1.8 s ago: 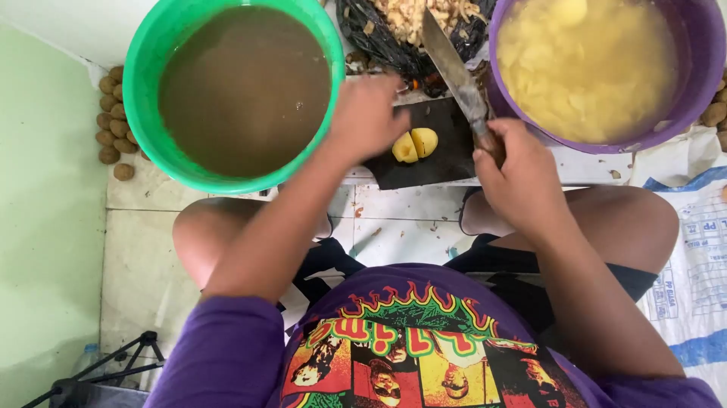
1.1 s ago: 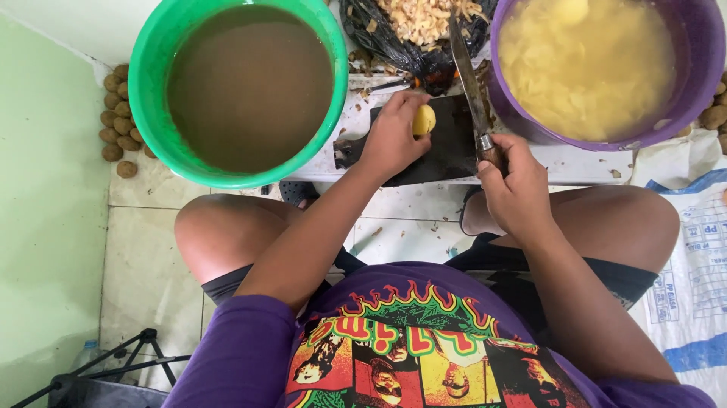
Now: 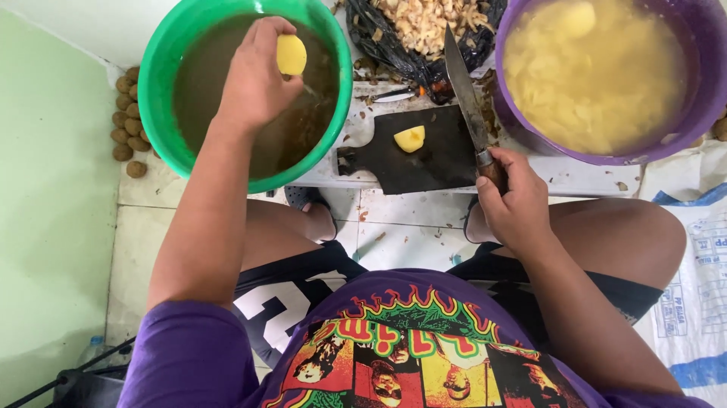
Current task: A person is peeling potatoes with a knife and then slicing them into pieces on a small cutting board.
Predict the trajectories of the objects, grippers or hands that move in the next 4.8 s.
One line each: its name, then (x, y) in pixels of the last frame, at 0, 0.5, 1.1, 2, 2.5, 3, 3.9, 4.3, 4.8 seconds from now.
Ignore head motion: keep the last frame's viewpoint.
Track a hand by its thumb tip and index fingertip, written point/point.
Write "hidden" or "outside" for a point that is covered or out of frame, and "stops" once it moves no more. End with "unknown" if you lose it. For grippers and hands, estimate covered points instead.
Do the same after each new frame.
large kitchen knife: (471, 116) (466, 118) (461, 123) (488, 110) (451, 139) (461, 133) (443, 175) (441, 190) (441, 175)
round peeled potato half: (290, 54) (291, 75) (316, 61) (461, 138) (452, 136) stops
peeled potato wedge: (409, 138) (409, 138) (409, 138) (417, 133) (420, 131) (423, 148) (419, 153) (421, 152) (414, 152)
left hand: (296, 77)/(290, 34) (313, 72)/(292, 73) (325, 71)/(316, 31) (458, 158)/(459, 126) (406, 150)/(407, 131) (428, 163)/(430, 133) (418, 167)/(417, 151) (420, 168)/(416, 149) (405, 161)/(415, 147)
right hand: (484, 180)/(493, 152) (479, 180)/(488, 153) (471, 181)/(486, 156) (489, 168)/(505, 147) (452, 188)/(467, 165) (468, 181)/(470, 165) (456, 214)/(465, 201) (446, 223)/(460, 213) (447, 214)/(459, 202)

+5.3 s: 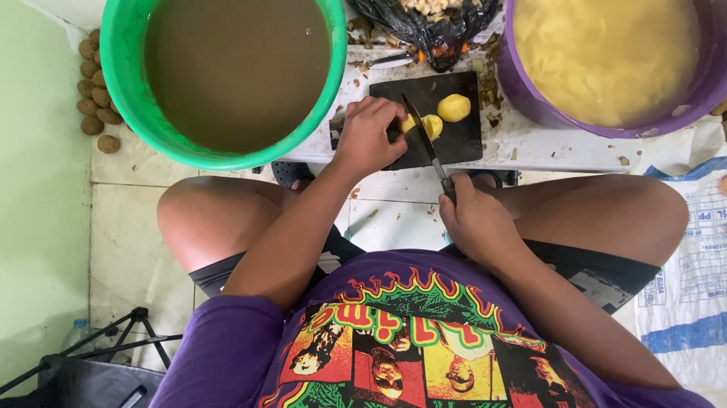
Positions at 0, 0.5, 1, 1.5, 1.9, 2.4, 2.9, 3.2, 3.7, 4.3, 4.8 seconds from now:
large kitchen knife: (433, 156) (434, 166) (433, 157) (464, 136) (457, 155) (456, 158) (452, 164) (456, 168) (455, 164) (448, 159) (455, 148)
peeled potato wedge: (408, 124) (409, 122) (400, 119) (433, 125) (426, 119) (424, 118) (423, 117) (422, 116) (402, 118) (407, 109) (403, 120)
left hand: (399, 137)/(402, 121) (399, 136)/(401, 122) (397, 127)/(402, 114) (429, 144)/(430, 114) (421, 125)/(427, 113) (418, 122)/(418, 115) (419, 122)/(414, 116) (418, 122)/(414, 116) (392, 142)/(401, 109) (404, 122)/(408, 100) (398, 126)/(413, 110)
right hand: (444, 196)/(455, 184) (440, 201)/(452, 193) (445, 196)/(456, 185) (472, 184)/(478, 171) (469, 203)/(478, 192) (467, 205)/(476, 191) (466, 207)/(475, 197) (469, 204)/(471, 197) (475, 218)/(482, 202) (456, 195)/(468, 184) (461, 191)/(471, 178)

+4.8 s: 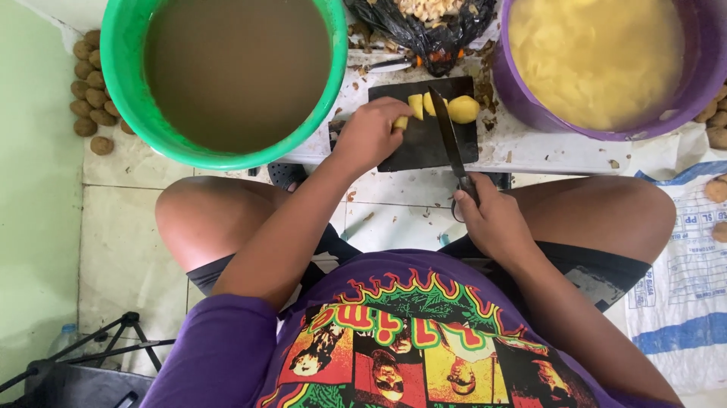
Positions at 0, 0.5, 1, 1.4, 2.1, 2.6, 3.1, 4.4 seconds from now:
large kitchen knife: (452, 150) (430, 165) (428, 166) (429, 168) stops
peeled potato wedge: (401, 122) (392, 135) stops
left hand: (396, 128)/(411, 113) (384, 146)/(392, 136) (395, 139)/(394, 134) (395, 138)/(394, 134) (395, 136)/(394, 135) (394, 136)/(393, 135) (397, 138)/(403, 124) (395, 141)/(393, 134)
right hand: (459, 191)/(467, 179) (441, 203)/(450, 189) (441, 206)/(447, 192) (445, 207)/(450, 196) (448, 215)/(455, 202) (444, 206)/(449, 195) (444, 211)/(455, 193) (444, 210)/(452, 199)

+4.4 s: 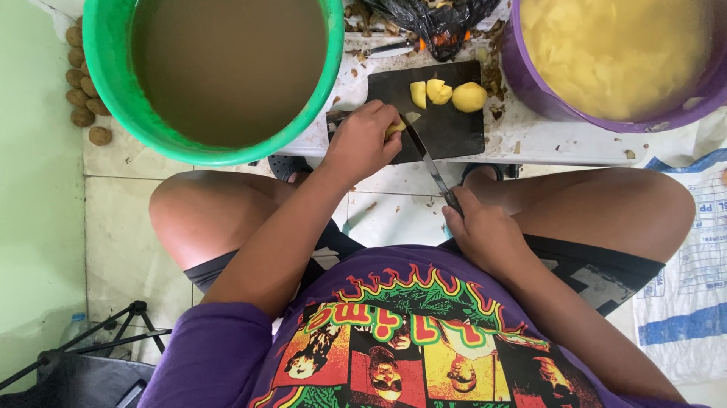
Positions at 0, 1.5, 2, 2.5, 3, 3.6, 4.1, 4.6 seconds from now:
left hand: (396, 133)/(394, 125) (397, 130)/(404, 115) (396, 127)/(395, 120) (395, 127)/(394, 123) (395, 126)/(394, 125) (397, 126)/(404, 113) (394, 129)/(391, 124) (392, 128)/(390, 125)

